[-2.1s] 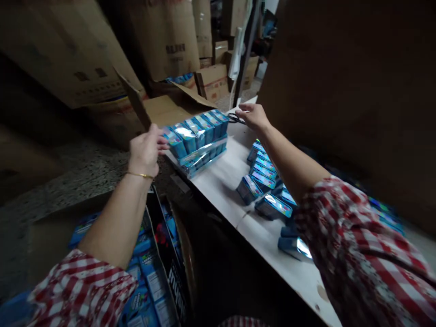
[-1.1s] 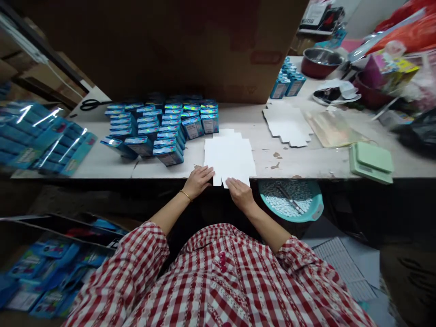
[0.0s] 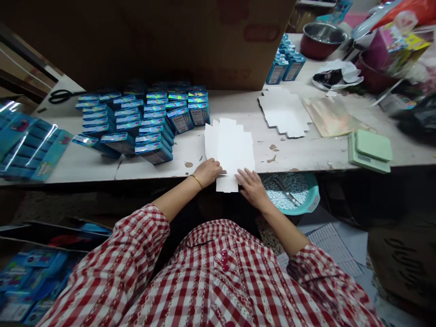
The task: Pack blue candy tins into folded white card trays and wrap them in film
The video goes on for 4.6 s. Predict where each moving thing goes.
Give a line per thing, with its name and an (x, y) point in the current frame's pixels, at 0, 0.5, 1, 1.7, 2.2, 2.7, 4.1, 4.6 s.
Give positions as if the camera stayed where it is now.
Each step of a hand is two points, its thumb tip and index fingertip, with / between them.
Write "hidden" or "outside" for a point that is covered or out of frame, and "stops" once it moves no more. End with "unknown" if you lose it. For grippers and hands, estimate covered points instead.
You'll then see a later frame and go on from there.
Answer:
white card tray with blue outside: (230, 153) (226, 148) (227, 147) (226, 141) (227, 143) (216, 146) (212, 191) (219, 191)
left hand: (217, 170)/(218, 175) (226, 171)/(225, 173) (230, 170)/(227, 172) (228, 164)/(229, 162) (226, 174)/(228, 173) (220, 165)/(219, 158) (210, 165)/(214, 167) (210, 160)/(210, 165)
right hand: (239, 188)/(233, 177) (233, 168)/(234, 172) (237, 185)/(231, 182) (241, 172)/(244, 151) (234, 172)/(237, 151) (224, 159)/(220, 154) (222, 163)/(219, 160) (222, 161)/(220, 160)

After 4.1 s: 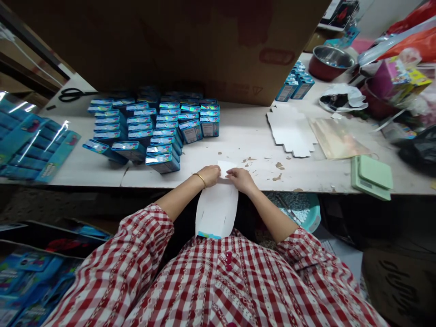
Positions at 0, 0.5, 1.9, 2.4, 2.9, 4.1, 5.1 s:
white card tray with blue outside: (217, 205) (224, 206) (221, 208) (221, 209) (222, 179) (226, 173) (227, 170)
right hand: (229, 178)/(226, 174) (229, 176)/(227, 174) (219, 177)/(220, 178) (221, 186)/(220, 181) (237, 172)/(235, 168) unknown

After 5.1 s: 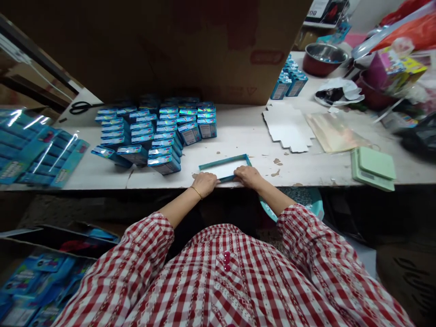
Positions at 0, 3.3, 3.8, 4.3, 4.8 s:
white card tray with blue outside: (225, 169) (219, 178) (218, 175) stops
bunch of four blue candy tins: (207, 122) (219, 153) stops
left hand: (220, 180)/(214, 181) (220, 173)/(206, 152) (221, 190)/(219, 192) (196, 166)/(194, 159) (198, 175)/(198, 168)
right hand: (236, 177)/(237, 176) (205, 151)/(203, 136) (223, 188)/(225, 190) (199, 147)/(191, 138) (189, 138)/(179, 120)

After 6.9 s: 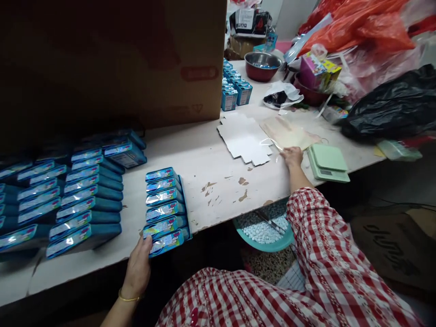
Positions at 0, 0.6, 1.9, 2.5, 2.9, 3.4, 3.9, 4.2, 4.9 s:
white card tray with blue outside: (170, 225) (158, 230) stops
clear plastic film sleeve: (278, 138) (251, 136) (158, 213) (136, 233) (141, 248) (135, 250) (151, 180) (111, 75) (165, 159)
left hand: (151, 241)/(155, 227) (201, 229)/(200, 202) (144, 209)/(130, 200) (115, 232)/(101, 216) (146, 266)/(139, 247) (121, 261)/(127, 257) (104, 198)/(115, 188) (33, 129)/(20, 105) (151, 177)/(155, 172)
right hand: (281, 153)/(284, 150) (268, 145)/(267, 153) unknown

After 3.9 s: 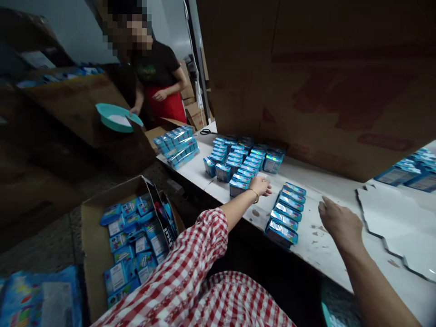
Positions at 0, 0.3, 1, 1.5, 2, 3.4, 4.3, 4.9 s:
clear plastic film sleeve: (296, 189) (376, 141) (295, 182) (289, 192) (292, 197) (295, 189) (294, 190) (297, 194)
left hand: (271, 180)/(274, 179) (309, 145)/(298, 133) (277, 186)/(279, 184) (275, 199)/(273, 193) (269, 207)/(268, 190) (278, 199)/(277, 200) (271, 204)/(271, 204) (269, 212)/(266, 215)
right hand: (323, 205)/(322, 201) (403, 163)/outside (306, 195)/(301, 198) (298, 206)/(295, 208) (300, 220)/(304, 217) (306, 209)/(302, 210) (299, 223)/(296, 224) (294, 234)/(293, 240)

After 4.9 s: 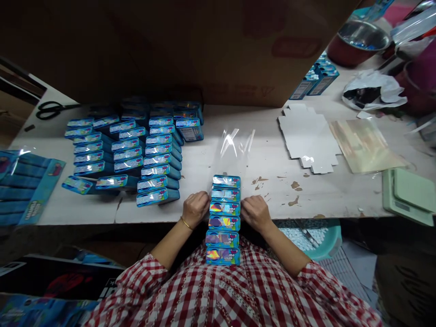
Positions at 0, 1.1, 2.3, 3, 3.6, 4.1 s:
white card tray with blue outside: (224, 222) (224, 222) (216, 238) (211, 273) (222, 243) (218, 255)
bunch of four blue candy tins: (225, 202) (225, 202) (221, 203) (221, 214) (224, 204) (219, 216)
pair of blue candy tins: (223, 248) (223, 248) (219, 248) (210, 262) (217, 248) (216, 261)
clear plastic film sleeve: (230, 158) (226, 160) (224, 175) (227, 181) (225, 183) (221, 196)
left hand: (210, 199)/(209, 201) (208, 191)/(207, 194) (204, 205)/(201, 203) (204, 206)/(208, 206) (205, 211)/(203, 213) (199, 241)/(200, 244)
right hand: (240, 207)/(241, 210) (239, 192)/(240, 182) (239, 208)/(240, 206) (240, 213)/(239, 218) (239, 217)/(238, 217) (238, 244)/(242, 249)

